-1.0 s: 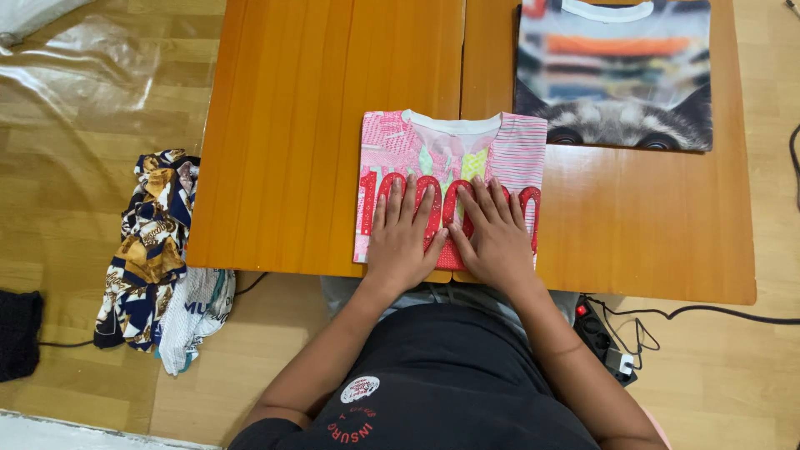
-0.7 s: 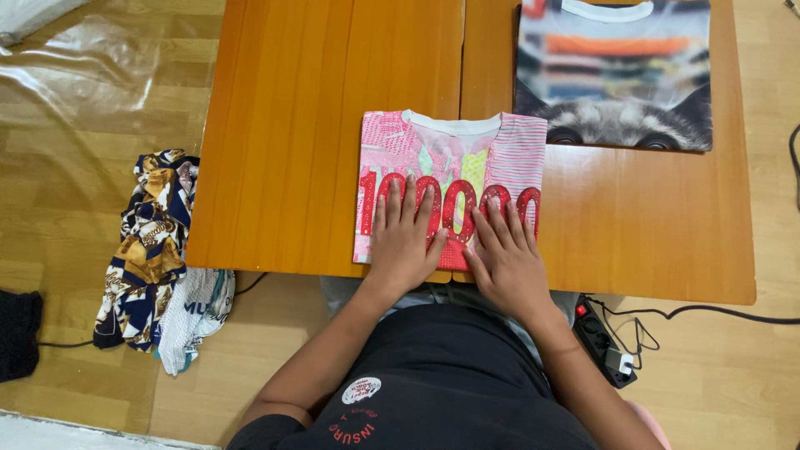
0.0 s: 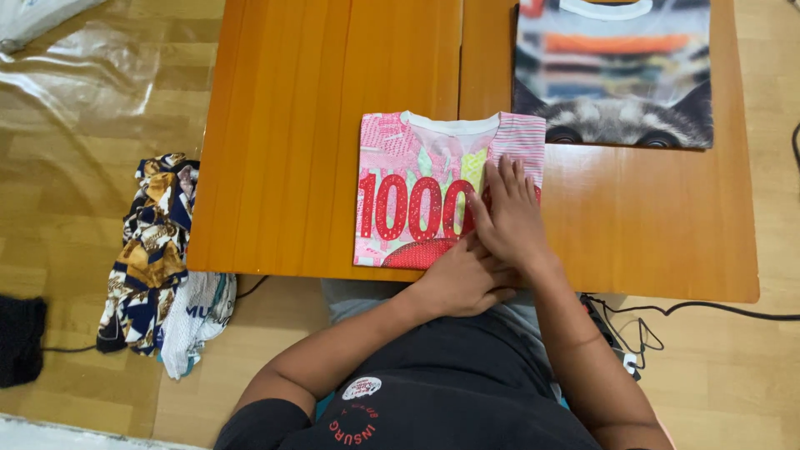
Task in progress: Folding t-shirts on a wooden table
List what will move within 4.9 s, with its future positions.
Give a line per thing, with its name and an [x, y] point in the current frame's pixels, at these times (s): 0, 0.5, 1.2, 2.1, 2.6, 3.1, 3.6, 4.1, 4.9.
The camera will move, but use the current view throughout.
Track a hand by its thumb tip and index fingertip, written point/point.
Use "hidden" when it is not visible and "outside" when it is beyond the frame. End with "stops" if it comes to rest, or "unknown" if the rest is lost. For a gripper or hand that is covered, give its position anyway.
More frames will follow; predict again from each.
folded pink banknote-print t-shirt: [449, 193] [449, 193] [448, 199] [444, 206] [517, 172] [642, 78] [614, 80] stops
left hand: [522, 295]/[519, 277] [511, 308]/[528, 290] [375, 216]/[357, 203] [387, 189]/[384, 182] [434, 161]/[434, 127] [541, 51]/[542, 29] [531, 75]/[518, 62] [533, 93]/[528, 60] [570, 112]/[558, 58]
right hand: [468, 197]/[487, 164] [488, 155]/[507, 119] [502, 208]/[531, 214] [496, 193]/[503, 178] [609, 169]/[598, 154] [763, 72]/[747, 54] [708, 76]/[717, 55] [719, 81]/[740, 60] [672, 73]/[695, 44]

